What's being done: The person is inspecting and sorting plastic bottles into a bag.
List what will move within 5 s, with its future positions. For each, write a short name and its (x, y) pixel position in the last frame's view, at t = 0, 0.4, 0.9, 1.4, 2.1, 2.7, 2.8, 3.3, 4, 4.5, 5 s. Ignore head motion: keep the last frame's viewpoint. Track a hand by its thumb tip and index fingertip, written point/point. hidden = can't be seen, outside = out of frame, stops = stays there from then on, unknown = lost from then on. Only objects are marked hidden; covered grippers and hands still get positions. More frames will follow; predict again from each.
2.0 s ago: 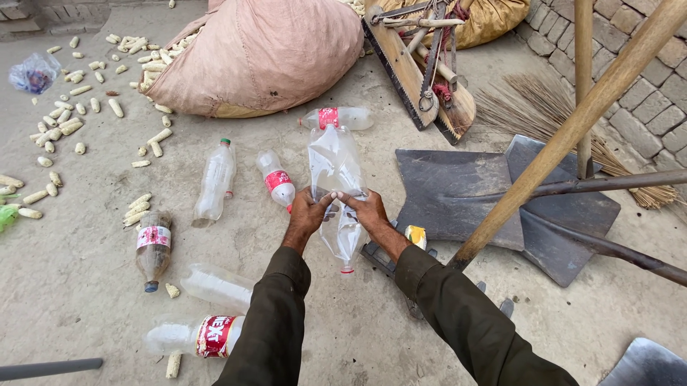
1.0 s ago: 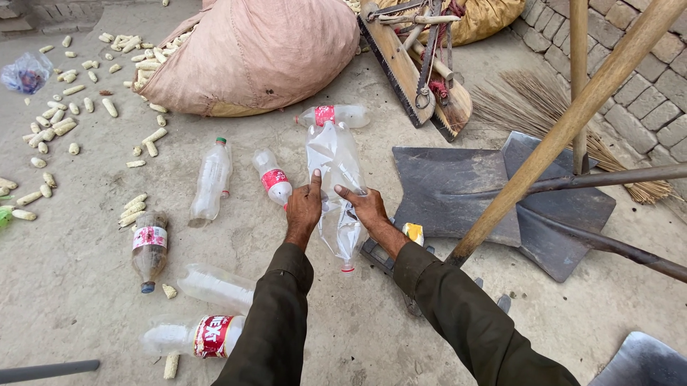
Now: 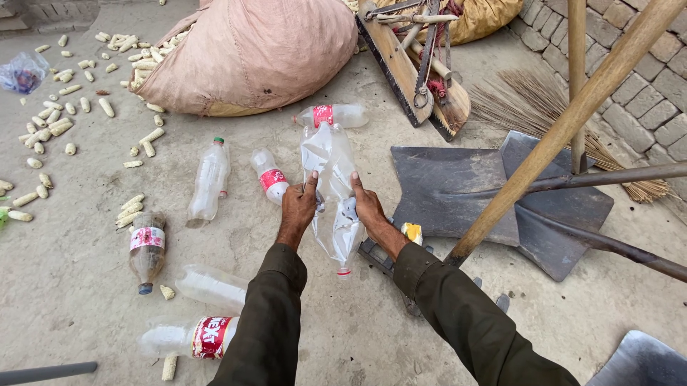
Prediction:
left hand: (316, 173)/(317, 202) (315, 172)/(316, 200) (321, 169)/(309, 180) (311, 173)/(312, 179) (310, 175)/(315, 186) (299, 169)/(301, 173) (299, 168)/(301, 172) (299, 168)/(305, 180) (313, 177)/(320, 187) (323, 181)/(327, 197) (318, 187)/(326, 205)
right hand: (355, 175)/(345, 202) (351, 174)/(348, 196) (353, 174)/(350, 196) (347, 177)/(353, 195) (340, 183)/(349, 168) (330, 208)/(351, 161) (332, 205)/(355, 162) (334, 204)/(343, 185) (338, 193)/(365, 167) (354, 184)/(360, 164) (354, 176)/(356, 163)

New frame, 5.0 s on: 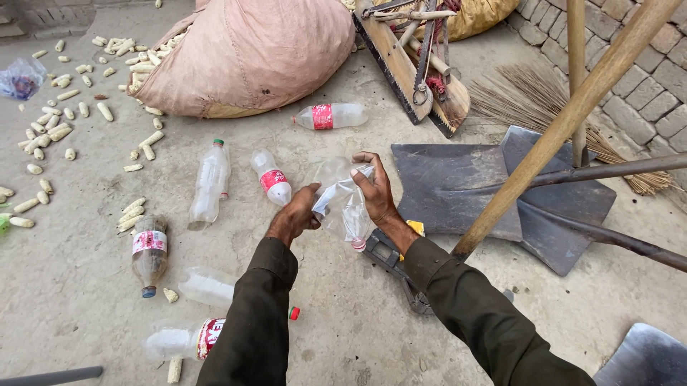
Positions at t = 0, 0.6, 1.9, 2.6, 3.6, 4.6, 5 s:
clear crushed plastic bottle with red neck ring: (341, 195) (347, 196) (337, 191) (330, 187) (336, 171) stops
left hand: (316, 185)/(325, 202) (320, 169)/(325, 175) (323, 176)/(315, 175) (315, 173)/(304, 176) (330, 171)/(315, 171) (327, 167)/(311, 165) (326, 166)/(314, 167)
right hand: (351, 172)/(353, 159) (370, 158)/(363, 162) (341, 186)/(360, 171) (329, 191)/(341, 180) (346, 165)/(352, 161) (340, 167)/(345, 161) (338, 167)/(343, 161)

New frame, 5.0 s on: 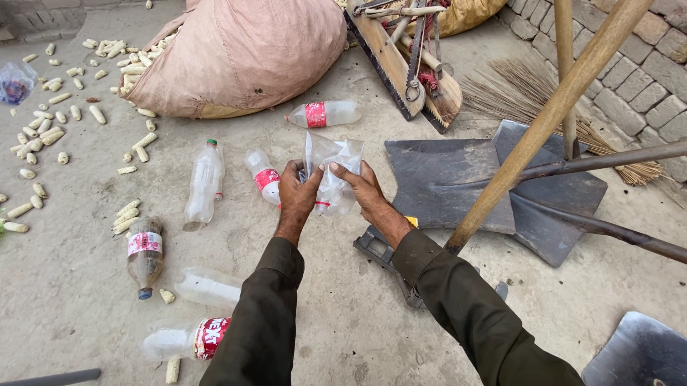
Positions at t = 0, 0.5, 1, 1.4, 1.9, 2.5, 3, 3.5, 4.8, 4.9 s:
left hand: (322, 166)/(311, 168) (320, 168)/(311, 165) (313, 163)/(307, 170) (318, 167)/(310, 169) (319, 167)/(312, 169) (315, 160)/(315, 168) (336, 178)/(314, 168) (329, 175)/(314, 170) (332, 184)/(317, 170) (333, 186)/(318, 171)

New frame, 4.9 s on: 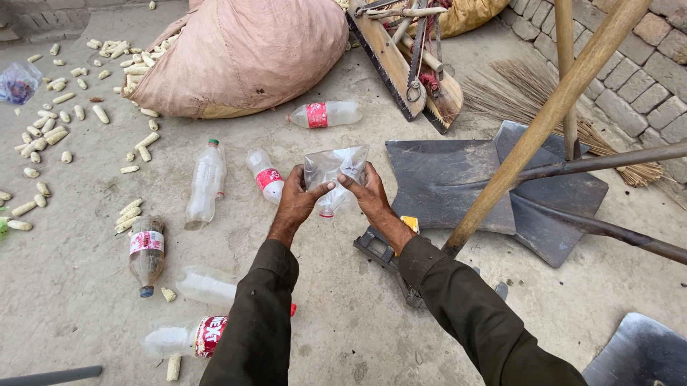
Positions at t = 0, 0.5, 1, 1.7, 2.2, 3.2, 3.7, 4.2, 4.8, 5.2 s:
clear crushed plastic bottle with red neck ring: (334, 177) (332, 178) (330, 179) (331, 183) (333, 184) (330, 188) (327, 190) (325, 186) (311, 143) outside
left hand: (333, 184)/(318, 169) (333, 187)/(316, 170) (329, 186)/(313, 168) (313, 177)/(311, 169) (303, 171)/(309, 167) (301, 179)/(302, 172) (299, 181)/(302, 175) (295, 177)/(299, 171) (267, 124)/(282, 126) outside
right hand: (338, 177)/(347, 166) (340, 182)/(351, 161) (336, 182)/(348, 164) (337, 185)/(350, 168) (337, 186)/(351, 168) (332, 191)/(348, 174) (329, 192)/(345, 177) (327, 190)/(343, 173) (310, 144)/(339, 130) outside

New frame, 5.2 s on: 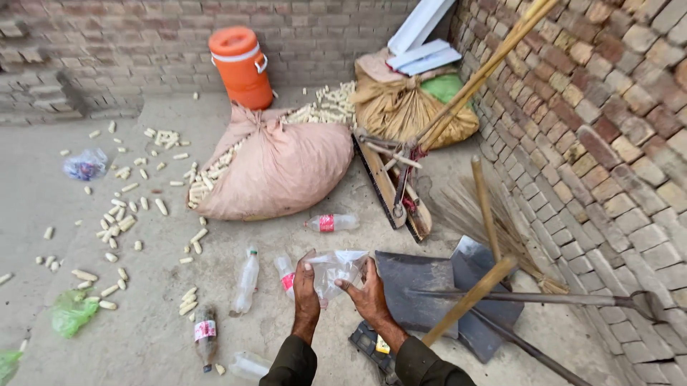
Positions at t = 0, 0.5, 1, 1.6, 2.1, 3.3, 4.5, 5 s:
clear crushed plastic bottle with red neck ring: (335, 272) (332, 249) (319, 253) (291, 280) (287, 308) outside hidden hidden
left hand: (305, 261)/(315, 250) (282, 228)/(302, 217) (245, 230)/(284, 217) (194, 243)/(250, 241) (142, 269)/(248, 257) outside unknown
right hand: (334, 279)/(354, 258) (328, 258)/(359, 229) (309, 270)/(356, 225) (270, 311)/(339, 246) (271, 365)/(350, 270) outside unknown

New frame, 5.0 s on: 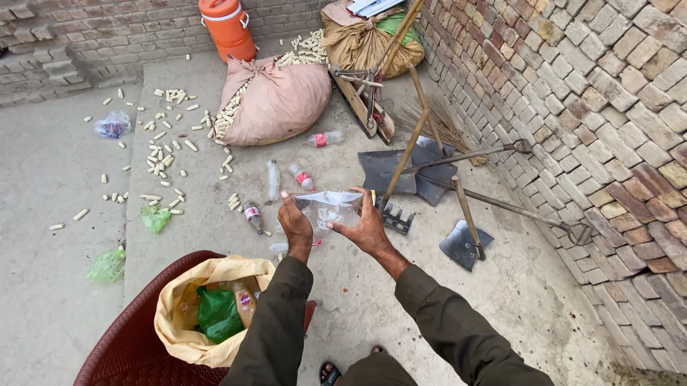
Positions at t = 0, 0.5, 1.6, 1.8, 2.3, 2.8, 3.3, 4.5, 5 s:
clear crushed plastic bottle with red neck ring: (327, 209) (341, 218) (349, 236) (327, 241) (278, 253) (253, 257) (234, 285) (209, 309) (208, 309)
left hand: (282, 192)/(307, 199) (295, 202)/(318, 209) (312, 215)/(325, 211) (292, 220)/(307, 220) (257, 237)/(267, 239) (232, 262)/(233, 252) (228, 301)/(219, 285) (198, 319)/(170, 295) (201, 319)/(171, 296)
right hand: (327, 226)/(349, 188) (343, 235)/(362, 198) (346, 252)/(367, 215) (323, 259)/(343, 220) (272, 273)/(290, 233) (248, 289)/(260, 246) (256, 310)/(238, 272) (237, 307)/(219, 297) (240, 333)/(216, 303)

